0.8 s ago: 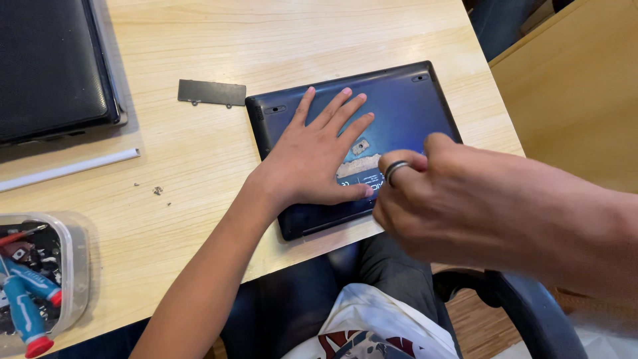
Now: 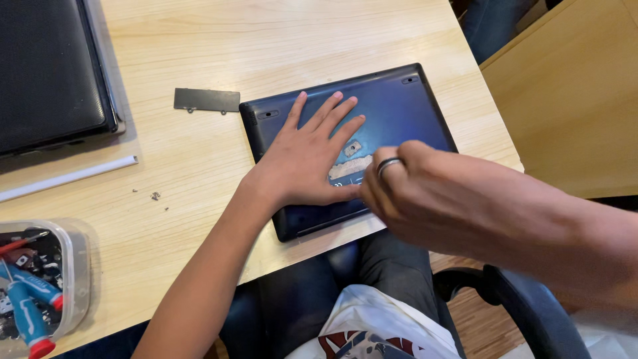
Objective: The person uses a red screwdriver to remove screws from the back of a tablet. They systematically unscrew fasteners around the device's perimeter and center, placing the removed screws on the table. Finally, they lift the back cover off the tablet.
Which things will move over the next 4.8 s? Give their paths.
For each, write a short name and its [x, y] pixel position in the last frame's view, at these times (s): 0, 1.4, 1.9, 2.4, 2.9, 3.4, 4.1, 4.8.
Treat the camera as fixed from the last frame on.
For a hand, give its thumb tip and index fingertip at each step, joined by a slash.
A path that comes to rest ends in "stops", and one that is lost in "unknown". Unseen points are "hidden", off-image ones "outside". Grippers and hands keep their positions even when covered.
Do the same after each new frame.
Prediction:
dark Axioo laptop: [352, 150] [361, 148] [357, 149] [364, 156] [360, 150] [362, 147] [355, 141] [419, 194]
red screwdriver: hidden hidden [485, 149] [586, 135] [485, 85] [474, 92] [498, 104] [498, 104]
left hand: [370, 189]/[363, 117] [329, 122]/[319, 91] [328, 121]/[318, 88] [326, 116]/[314, 81] [323, 107]/[295, 91] [308, 99]/[282, 95] [294, 109]/[234, 100] [291, 277]/[268, 252]
right hand: [399, 183]/[411, 183] [431, 193]/[417, 192] [462, 163]/[449, 164] [557, 148]/[589, 142] [471, 117]/[473, 91] [458, 119]/[468, 90] [424, 135]/[452, 101] [529, 187]/[516, 143]

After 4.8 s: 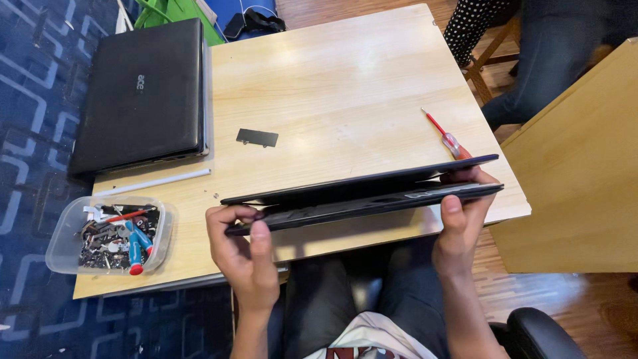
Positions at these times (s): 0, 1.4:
dark Axioo laptop: [364, 197] [356, 219]
left hand: [256, 225]/[252, 215] [298, 256]/[259, 261]
right hand: [453, 200]/[463, 171] [454, 244]/[483, 223]

